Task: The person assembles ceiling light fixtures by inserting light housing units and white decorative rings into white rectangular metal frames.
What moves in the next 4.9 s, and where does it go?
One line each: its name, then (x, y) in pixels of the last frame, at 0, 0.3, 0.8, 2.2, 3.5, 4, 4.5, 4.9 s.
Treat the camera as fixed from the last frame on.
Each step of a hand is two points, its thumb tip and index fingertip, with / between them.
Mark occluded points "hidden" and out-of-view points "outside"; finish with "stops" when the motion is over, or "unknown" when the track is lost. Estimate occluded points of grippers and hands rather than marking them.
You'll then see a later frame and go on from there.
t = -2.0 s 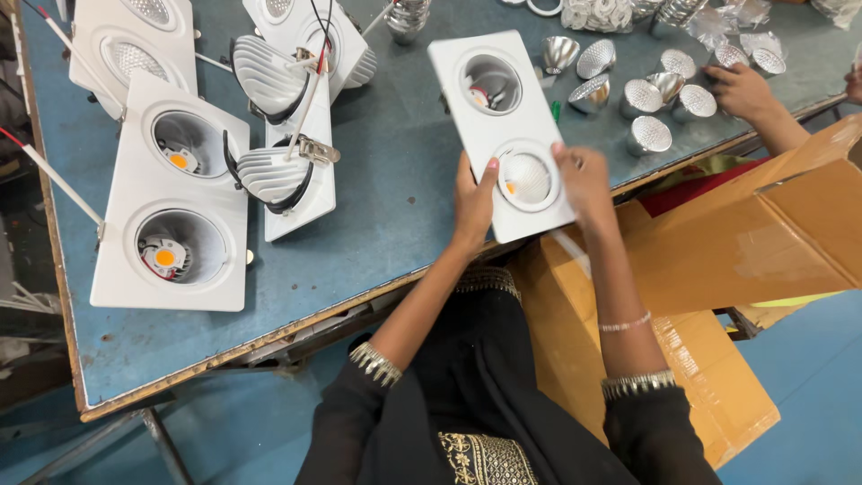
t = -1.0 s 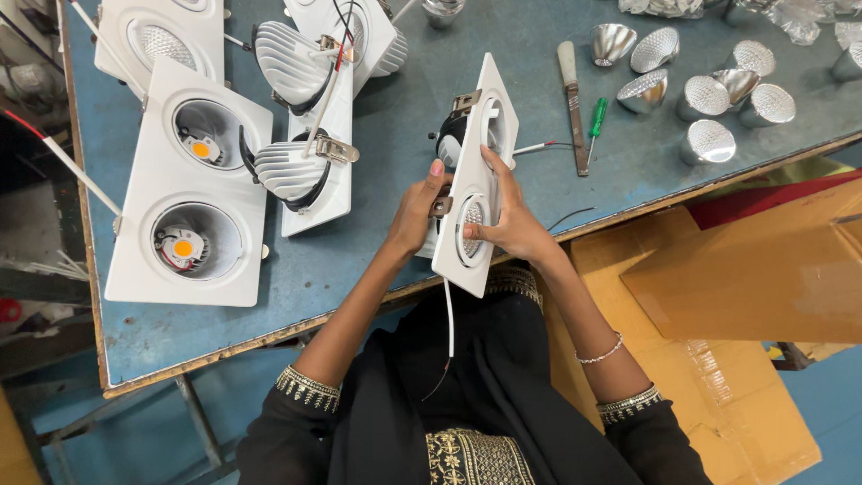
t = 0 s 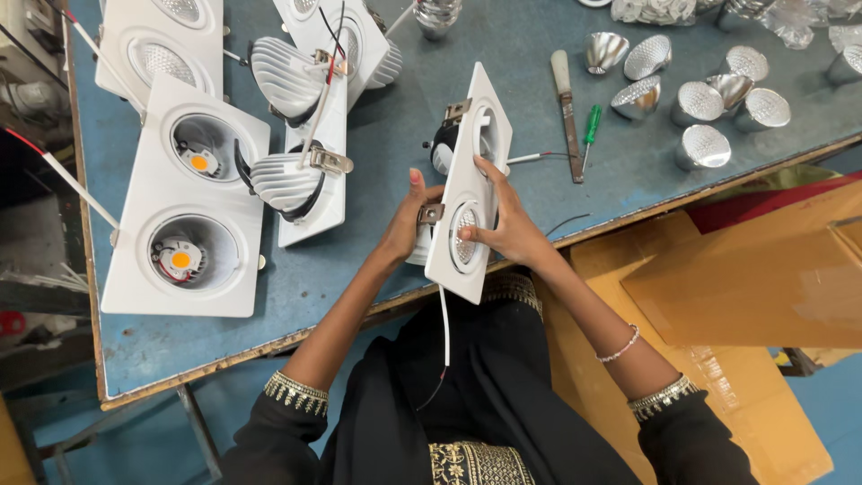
white rectangular twin-light fixture frame: (470, 182) (471, 183) (471, 180) (477, 184) (487, 181) stops
left hand: (413, 176)/(461, 191) (412, 174)/(460, 192) (415, 173)/(459, 194) (422, 185)/(459, 210) (516, 279)/(506, 259) (528, 300)/(507, 248) (527, 301)/(497, 254) (525, 298)/(506, 250)
right hand: (456, 238)/(481, 158) (464, 231)/(480, 159) (451, 230)/(479, 149) (490, 240)/(495, 171) (528, 221)/(518, 217) (533, 216)/(518, 213) (524, 224)/(507, 217) (517, 223)/(508, 215)

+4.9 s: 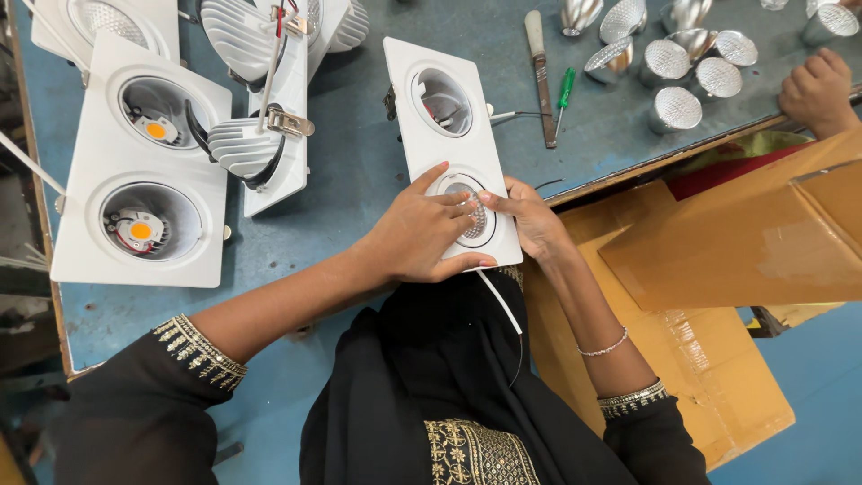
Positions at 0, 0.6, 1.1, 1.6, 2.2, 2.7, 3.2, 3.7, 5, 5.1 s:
white rectangular twin-light fixture frame: (453, 154) (457, 157) (438, 144) (435, 146) (438, 148) (420, 180) (395, 182) (407, 181) (415, 185) (414, 186)
silver reflector cup: (675, 110) (675, 110) (675, 110) (675, 110) (675, 110) (675, 110) (675, 110) (676, 114) (462, 163) (461, 163)
left hand: (487, 265)/(469, 218) (419, 201)/(421, 185) (420, 175)/(387, 187) (414, 179)/(389, 188) (434, 133)/(429, 126) (461, 114)/(426, 114) (475, 122)/(449, 133) (484, 121)/(457, 143) (488, 98)/(486, 110) (486, 100)/(487, 113)
right hand: (483, 192)/(475, 185) (483, 192)/(466, 188) (443, 188)/(468, 159) (427, 224)/(428, 194) (459, 203)/(474, 178) (456, 218)/(447, 212) (423, 224)/(407, 228) (663, 100)/(704, 101) (448, 196)/(475, 131) (446, 196)/(474, 130)

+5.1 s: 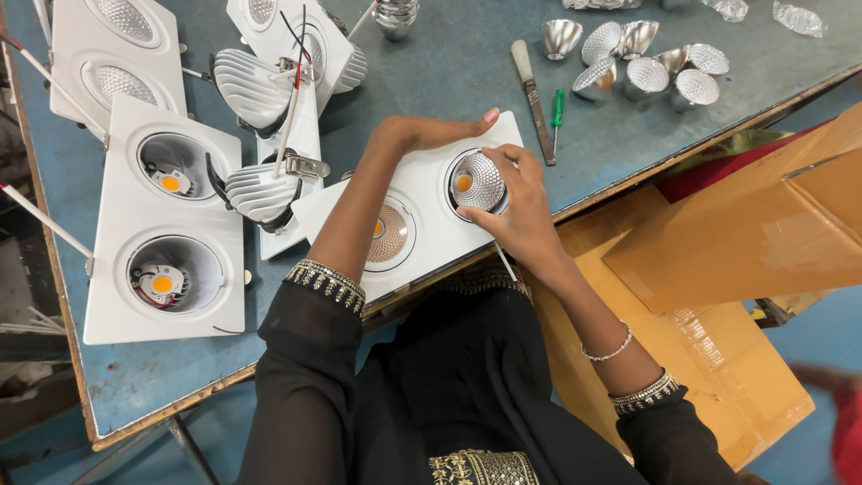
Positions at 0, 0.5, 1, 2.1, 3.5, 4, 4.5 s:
silver reflector cup: (478, 182) (475, 183) (472, 185) (476, 174) (471, 156) (475, 165) (477, 170)
left hand: (491, 122)/(488, 133) (496, 122)/(485, 142) (496, 125)/(486, 139) (487, 120)/(478, 144) (479, 109)/(480, 143) (483, 111)/(480, 143) (489, 112)/(488, 141)
right hand: (461, 215)/(483, 150) (471, 218)/(473, 158) (474, 217)/(471, 160) (517, 109)/(513, 88) (523, 168)/(512, 156) (513, 168)/(492, 139) (524, 183)/(528, 96)

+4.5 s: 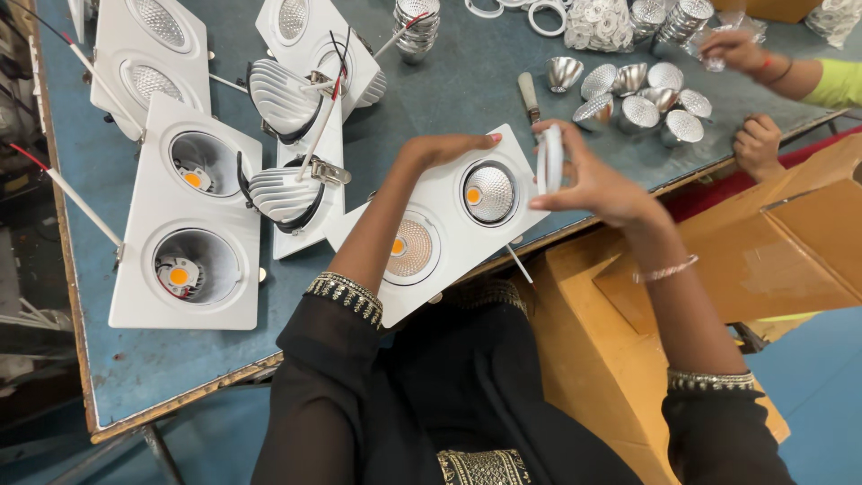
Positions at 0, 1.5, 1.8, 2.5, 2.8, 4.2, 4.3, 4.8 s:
white decorative ring: (550, 160) (490, 184) (490, 191) (533, 176) (531, 177) (555, 175) stops
left hand: (499, 141)/(494, 167) (498, 142)/(490, 166) (497, 144)/(480, 162) (479, 198)/(488, 131) (480, 185)/(486, 149) (501, 158)/(477, 151) (500, 154)/(477, 153) (500, 149)/(476, 158)
right hand: (536, 207)/(540, 130) (442, 196)/(515, 163) (452, 219)/(513, 162) (530, 184)/(525, 157) (525, 190)/(531, 157) (481, 222)/(494, 171) (478, 224)/(494, 173) (481, 231)/(484, 173)

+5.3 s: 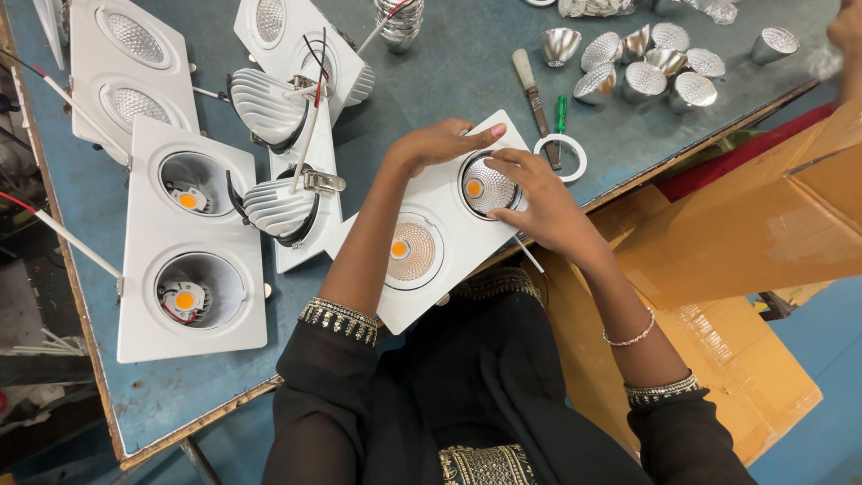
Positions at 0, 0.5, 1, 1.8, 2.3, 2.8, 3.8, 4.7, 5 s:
white rectangular twin-light fixture frame: (447, 218) (447, 218) (449, 215) (451, 215) (451, 216) (450, 216) (445, 224) (447, 240) (445, 232)
silver reflector cup: (489, 185) (490, 183) (489, 179) (490, 181) (494, 181) (493, 179) (493, 188) (496, 204) (499, 193)
white decorative ring: (560, 158) (560, 158) (564, 157) (535, 163) (494, 182) (489, 182) (493, 192) (498, 207) (500, 196)
left hand: (501, 134)/(484, 148) (488, 123)/(473, 147) (490, 125)/(475, 149) (491, 125)/(475, 152) (490, 127)/(477, 153) (489, 128)/(478, 154) (490, 144)/(467, 168) (486, 160)/(489, 196) (475, 151)/(480, 181)
right hand: (491, 221)/(485, 162) (490, 218)/(492, 160) (552, 160)/(571, 121) (511, 204)/(542, 132) (473, 213)/(509, 149) (466, 211)/(511, 150) (476, 222)/(500, 160) (475, 235)/(505, 168) (483, 229)/(510, 159)

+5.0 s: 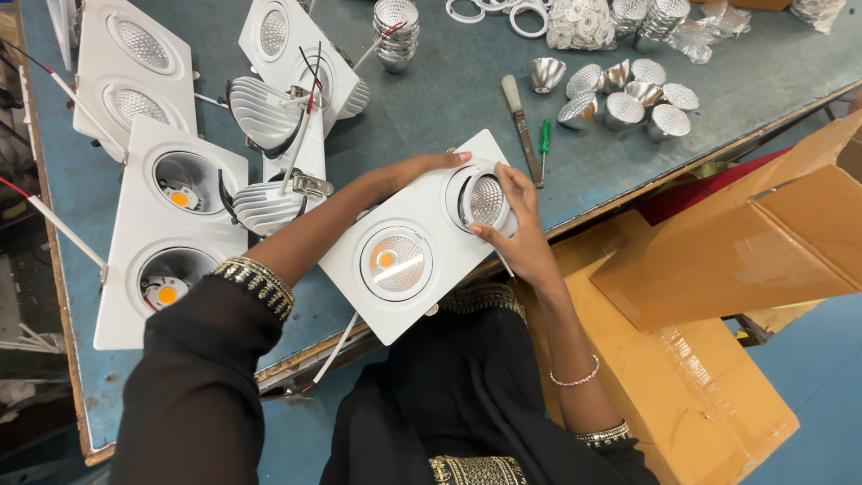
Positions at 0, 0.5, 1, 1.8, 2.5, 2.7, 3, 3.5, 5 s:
right hand: (469, 230)/(497, 167) (467, 226)/(500, 158) (475, 212)/(497, 162) (474, 204)/(500, 160) (478, 221)/(475, 183) (482, 220)/(474, 184) (478, 215)/(475, 177) (482, 214)/(481, 181) (472, 224)/(491, 169)

